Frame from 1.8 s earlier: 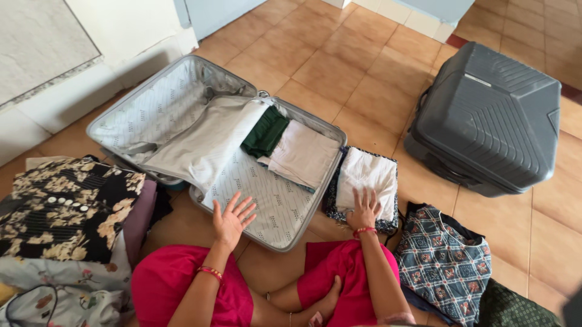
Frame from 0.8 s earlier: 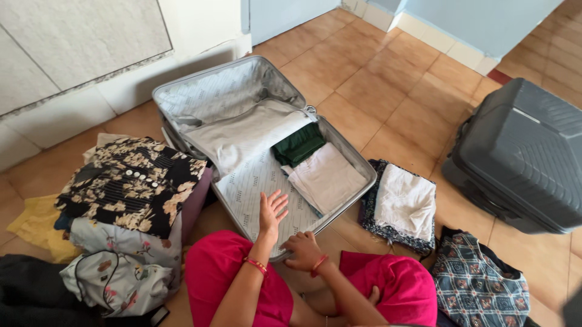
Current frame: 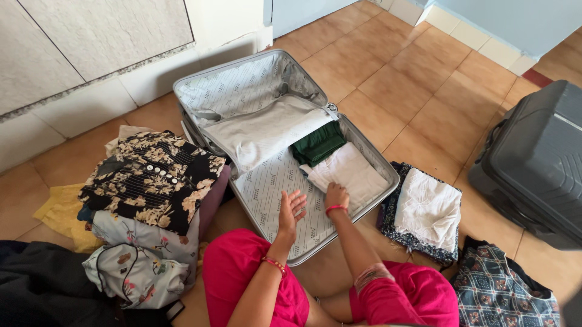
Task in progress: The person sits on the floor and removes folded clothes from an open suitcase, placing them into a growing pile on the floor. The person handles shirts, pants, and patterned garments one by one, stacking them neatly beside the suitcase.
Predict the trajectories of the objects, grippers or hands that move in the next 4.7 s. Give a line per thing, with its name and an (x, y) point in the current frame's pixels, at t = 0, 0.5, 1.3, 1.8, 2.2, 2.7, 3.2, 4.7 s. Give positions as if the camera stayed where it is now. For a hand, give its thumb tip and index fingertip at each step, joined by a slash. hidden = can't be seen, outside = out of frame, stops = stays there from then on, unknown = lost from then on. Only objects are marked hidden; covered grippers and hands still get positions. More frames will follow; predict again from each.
folded pale pink clothes bundle: (347, 176) (311, 186) (308, 237) (356, 249) (469, 232) (439, 216) (432, 216) (437, 217)
folded dark green garment: (318, 144) (318, 144) (318, 144) (318, 144) (318, 144) (318, 144) (318, 144) (306, 160)
left hand: (282, 193)/(299, 191) (287, 193)/(299, 192) (283, 215)/(312, 217) (285, 214)/(311, 216) (283, 211)/(304, 212) (286, 210)/(304, 213) (287, 209)/(305, 211) (279, 193)/(288, 187)
right hand: (330, 189)/(334, 181) (325, 200)/(320, 192) (346, 259)/(330, 245) (395, 269)/(385, 255) (486, 247)/(481, 231) (439, 238)/(436, 232) (429, 237)/(423, 237) (317, 174)/(315, 163)

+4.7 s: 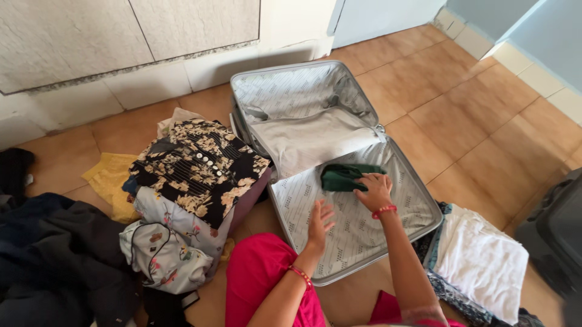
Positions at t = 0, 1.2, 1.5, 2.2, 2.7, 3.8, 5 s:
folded pale pink clothes bundle: (482, 262) (482, 262) (482, 262) (482, 262) (482, 262) (482, 262) (534, 278)
folded dark green garment: (350, 177) outside outside outside outside outside outside
stack of white and dark speckled clothes: (455, 292) (455, 292) (455, 292) (455, 292) (455, 292) (455, 292) (500, 304)
left hand: (315, 204)/(324, 200) (346, 257)/(352, 254) (335, 243)/(338, 240) (330, 244)/(332, 241) (336, 251)/(336, 245) (345, 279)/(345, 266) (352, 266)/(363, 257)
right hand: (356, 193)/(357, 182) outside outside outside outside outside (453, 256)/(468, 240)

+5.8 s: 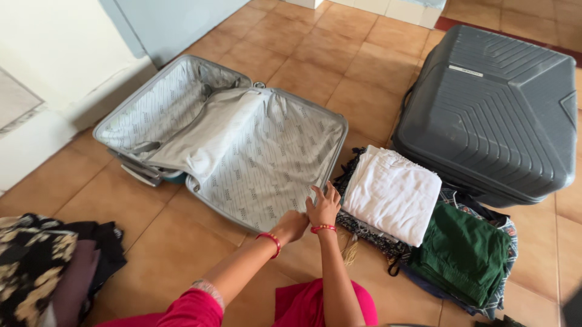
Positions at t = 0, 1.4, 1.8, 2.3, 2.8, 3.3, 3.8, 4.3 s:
open teal suitcase with grey lining: (227, 141) (255, 108) stops
folded pale pink clothes bundle: (392, 194) (391, 186) (395, 177) (389, 207) stops
folded dark green garment: (460, 252) (460, 252) (460, 252) (460, 252) (460, 252) (464, 248) (472, 269) (472, 269)
stack of white and dark speckled clothes: (375, 234) (370, 220) (377, 217) (370, 253) stops
stack of blue diamond-patterned clothes: (460, 256) (460, 256) (460, 256) (460, 256) (460, 256) (465, 253) (473, 274) (473, 274)
left hand: (300, 224)/(303, 220) (372, 205)/(384, 192) (373, 193)/(390, 186) (258, 297)/(246, 273) (258, 314)/(244, 288) (258, 305)/(241, 282) outside outside
right hand: (309, 199)/(313, 187) (380, 186)/(390, 177) (377, 190)/(386, 181) (355, 241)/(362, 228) (437, 279)/(433, 285) (454, 288)/(463, 293) outside outside

